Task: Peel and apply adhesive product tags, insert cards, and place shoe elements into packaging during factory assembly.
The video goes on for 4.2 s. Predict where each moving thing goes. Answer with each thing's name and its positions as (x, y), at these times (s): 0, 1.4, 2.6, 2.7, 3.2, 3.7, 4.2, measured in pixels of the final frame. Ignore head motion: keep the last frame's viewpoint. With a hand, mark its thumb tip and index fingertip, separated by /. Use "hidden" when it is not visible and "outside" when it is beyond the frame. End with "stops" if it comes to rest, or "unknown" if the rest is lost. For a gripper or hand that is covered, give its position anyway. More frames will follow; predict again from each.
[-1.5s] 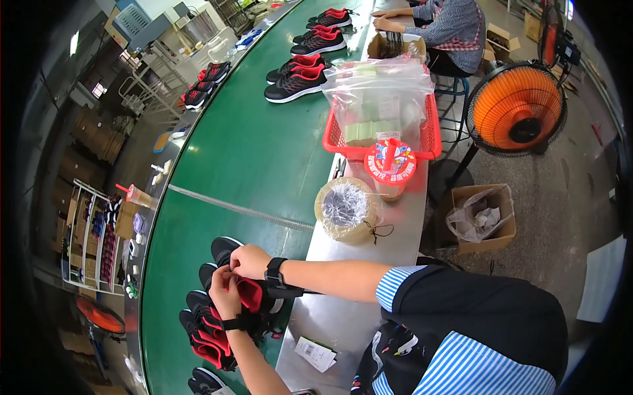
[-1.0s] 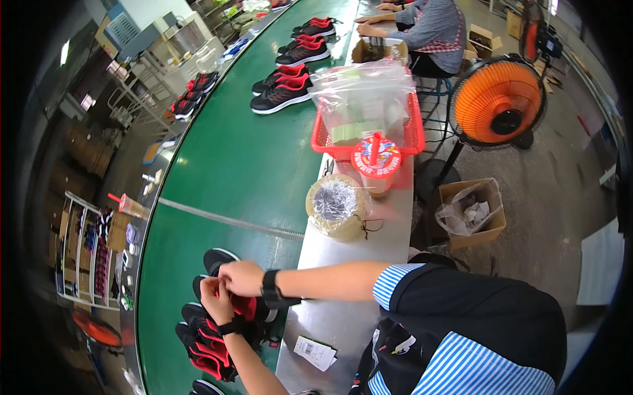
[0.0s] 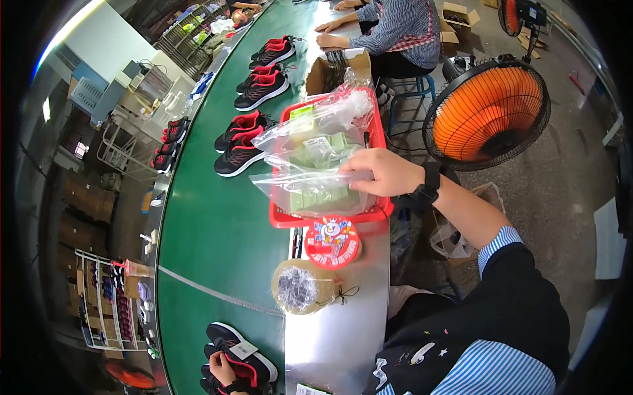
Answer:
clear zip bag of green tags: (318, 192) (307, 178) stops
left hand: (222, 355)/(222, 354) (225, 368)/(226, 368) (224, 378)/(223, 376) (217, 379)/(213, 376) (320, 307)/(258, 282) (328, 306)/(267, 292) (331, 309)/(271, 297)
right hand: (352, 183)/(344, 170) (356, 79)/(352, 73) (365, 89)/(359, 66) (357, 81)/(353, 60) (369, 286)/(354, 301) (333, 286)/(320, 260) (304, 282)/(294, 281)

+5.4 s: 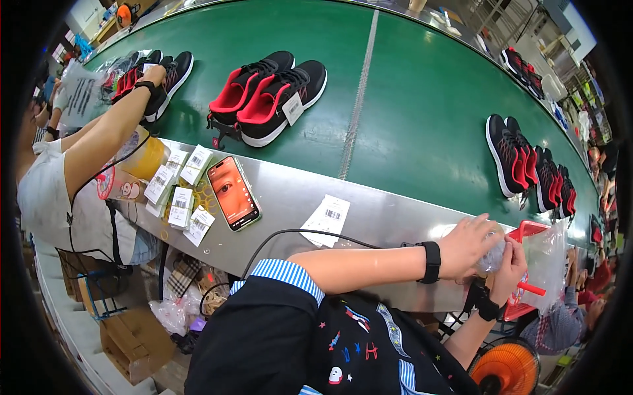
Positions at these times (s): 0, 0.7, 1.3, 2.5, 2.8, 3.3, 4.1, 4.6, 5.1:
small bunch of thin plastic tag fasteners: hidden (522, 256) (499, 284) (434, 255) (423, 261) (414, 265) (404, 261) (415, 247) hidden
small clear bag of barcode labels: hidden hidden hidden hidden hidden hidden (205, 286) (213, 269) (207, 281)
left hand: (475, 268)/(498, 232) (481, 279)/(495, 261) (489, 243)/(493, 236) (418, 270)/(409, 276) (412, 270)/(401, 276) (407, 275)/(414, 240) (305, 316)/(309, 310) (227, 279)/(208, 270) (212, 291)/(204, 281)
right hand: (506, 245)/(502, 240) (533, 252)/(529, 245) (529, 285)/(521, 284) (475, 215)/(465, 222) (468, 221)/(459, 225) (462, 228)/(448, 232) (437, 202)/(432, 214) (455, 193)/(442, 200) unknown

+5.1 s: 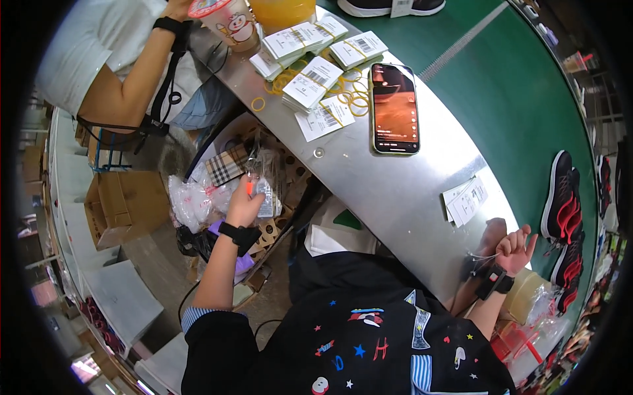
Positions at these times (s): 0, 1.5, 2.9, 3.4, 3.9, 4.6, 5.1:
small clear bag of barcode labels: (263, 180) (462, 360) (496, 354) (495, 318) (492, 305) stops
left hand: (260, 193)/(254, 176) (492, 344)/(527, 337) (451, 320)/(479, 313) (475, 296)/(484, 285) (480, 283)/(491, 271) (486, 272)/(487, 273) (485, 273)/(475, 285)

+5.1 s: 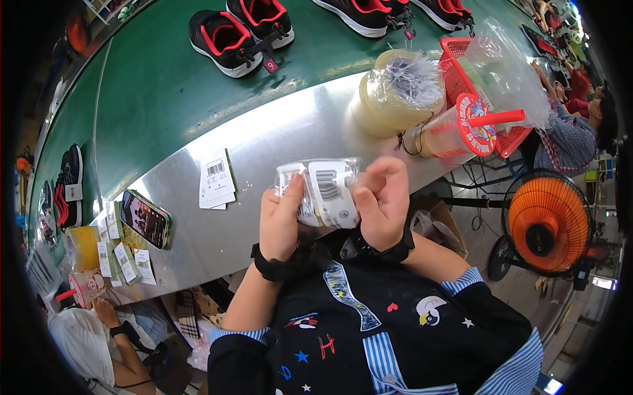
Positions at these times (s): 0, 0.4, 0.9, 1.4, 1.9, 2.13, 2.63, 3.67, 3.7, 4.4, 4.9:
small clear bag of barcode labels: (319, 194) (335, 220) (314, 200) (315, 213) (303, 215) (336, 200) (431, 191) hidden hidden (500, 121) (504, 122)
left hand: (295, 176)/(320, 184) (314, 197)/(331, 181) (284, 187)/(295, 186) (276, 198)/(296, 197) (238, 202)/(264, 183) (308, 235)/(288, 160) (424, 249)/(419, 164) (509, 125)/(507, 114) (508, 124)/(505, 114) (491, 158)/(500, 126) (491, 172)/(506, 135)
right hand: (357, 189)/(367, 177) (341, 258)/(358, 251) (333, 248)/(349, 180) (331, 236)/(331, 186) (312, 238)/(315, 191) (340, 219)/(332, 186) (459, 200)/(420, 166) (522, 125)/(517, 117) (520, 125)/(516, 116) (512, 127)/(512, 119) (525, 132)/(522, 125)

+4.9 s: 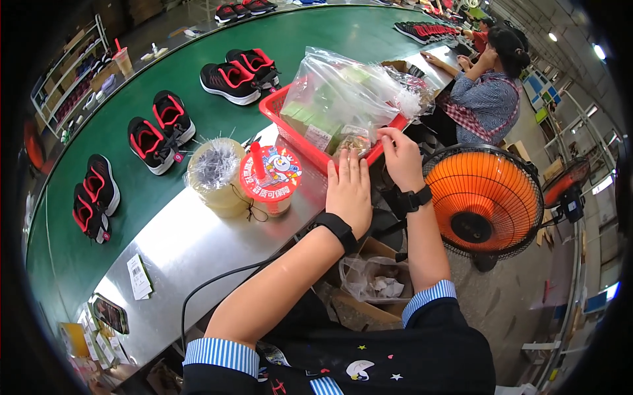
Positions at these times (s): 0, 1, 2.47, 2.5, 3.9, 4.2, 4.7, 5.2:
left hand: (367, 200)/(360, 156) (212, 356)/(205, 348) (213, 382)/(210, 384) (212, 383)/(209, 385) (179, 266)/(161, 253) (163, 302)/(146, 289) (195, 370)/(189, 370) (195, 374)/(196, 374)
right hand: (386, 138)/(381, 132) (190, 311)/(179, 322) (147, 302)/(145, 309) (147, 303)/(145, 309) (185, 243)/(179, 241) (179, 244)/(173, 243) (172, 216)/(165, 216) (158, 216)/(154, 222)

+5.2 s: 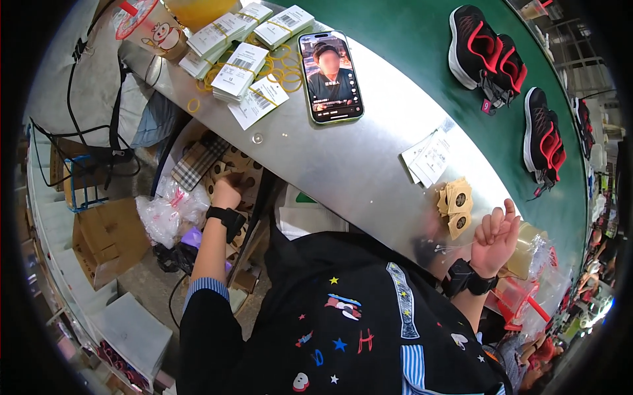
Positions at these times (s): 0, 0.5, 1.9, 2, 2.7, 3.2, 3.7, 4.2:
stack of tan sheets with round black stickers: (456, 206) (456, 206) (451, 204) (451, 204) (479, 210) stops
single gray-white barcode label: hidden (232, 201) (435, 194) (431, 190) (467, 204) (488, 168) (493, 168) (509, 177)
left hand: (246, 181)/(243, 177) (226, 190)/(221, 189) (426, 175)/(439, 169) (426, 173)/(439, 170) (460, 197)/(475, 193) (481, 155)/(482, 146) (481, 167)/(489, 156) (509, 166)/(510, 164)
right hand: (518, 214)/(507, 199) (509, 218)/(501, 206) (454, 210)/(467, 196) (454, 206)/(466, 197) (493, 203)/(490, 197) (502, 184)/(504, 165) (497, 175)/(509, 152) (511, 183)/(510, 175)

